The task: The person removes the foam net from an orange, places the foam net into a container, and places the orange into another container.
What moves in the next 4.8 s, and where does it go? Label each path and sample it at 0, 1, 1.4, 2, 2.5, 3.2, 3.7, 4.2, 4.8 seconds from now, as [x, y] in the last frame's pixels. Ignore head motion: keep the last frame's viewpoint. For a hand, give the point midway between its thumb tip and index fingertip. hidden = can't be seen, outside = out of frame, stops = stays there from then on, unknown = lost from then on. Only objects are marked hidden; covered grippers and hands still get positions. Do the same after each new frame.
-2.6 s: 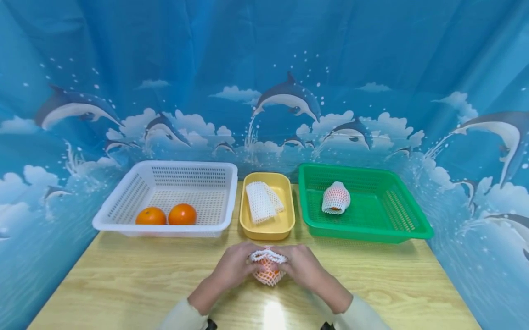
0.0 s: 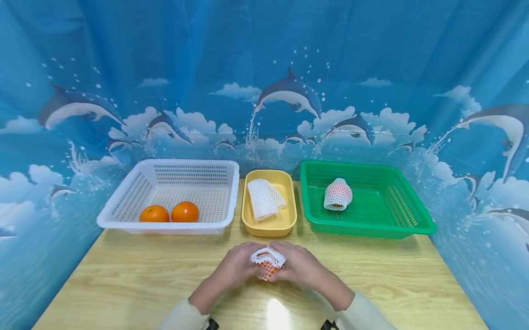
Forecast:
right hand: [269, 261] [272, 259] [276, 256] [276, 255] [273, 254] [273, 252] [278, 253] stops

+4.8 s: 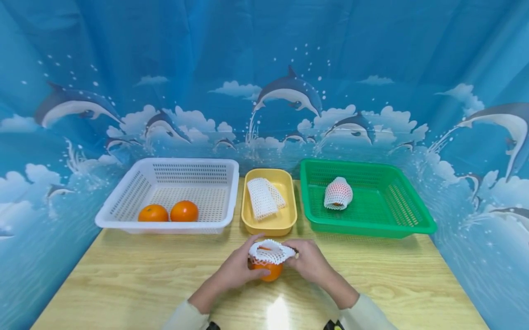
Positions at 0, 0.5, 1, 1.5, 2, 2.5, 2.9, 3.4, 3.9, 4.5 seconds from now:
white foam net: [271, 252] [274, 241] [280, 234] [286, 223] [276, 206] [267, 205] [264, 206] stops
left hand: [267, 253] [268, 257] [268, 265] stops
right hand: [280, 257] [278, 246] [284, 239] [291, 228] [286, 211] [276, 200] [269, 207] [270, 209] [262, 213] [262, 218]

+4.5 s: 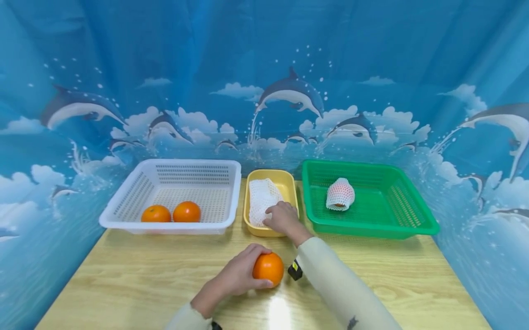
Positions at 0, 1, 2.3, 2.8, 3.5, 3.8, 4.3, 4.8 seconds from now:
orange: [268, 270] hidden [266, 274] [264, 276] [261, 280] [249, 276] [235, 249] [218, 218]
right hand: [264, 219] [268, 212] [236, 206] [232, 207] stops

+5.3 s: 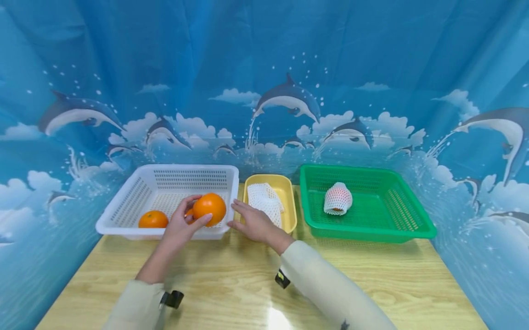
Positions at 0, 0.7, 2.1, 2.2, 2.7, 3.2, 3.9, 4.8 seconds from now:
orange: [209, 210] [205, 214] [216, 198] stops
left hand: [204, 203] [205, 209] [204, 213] [204, 213] [203, 210] [211, 198] [241, 201] [289, 208]
right hand: [228, 213] [229, 213] [228, 213] [228, 213] [230, 215] [243, 213] [281, 208] [323, 198]

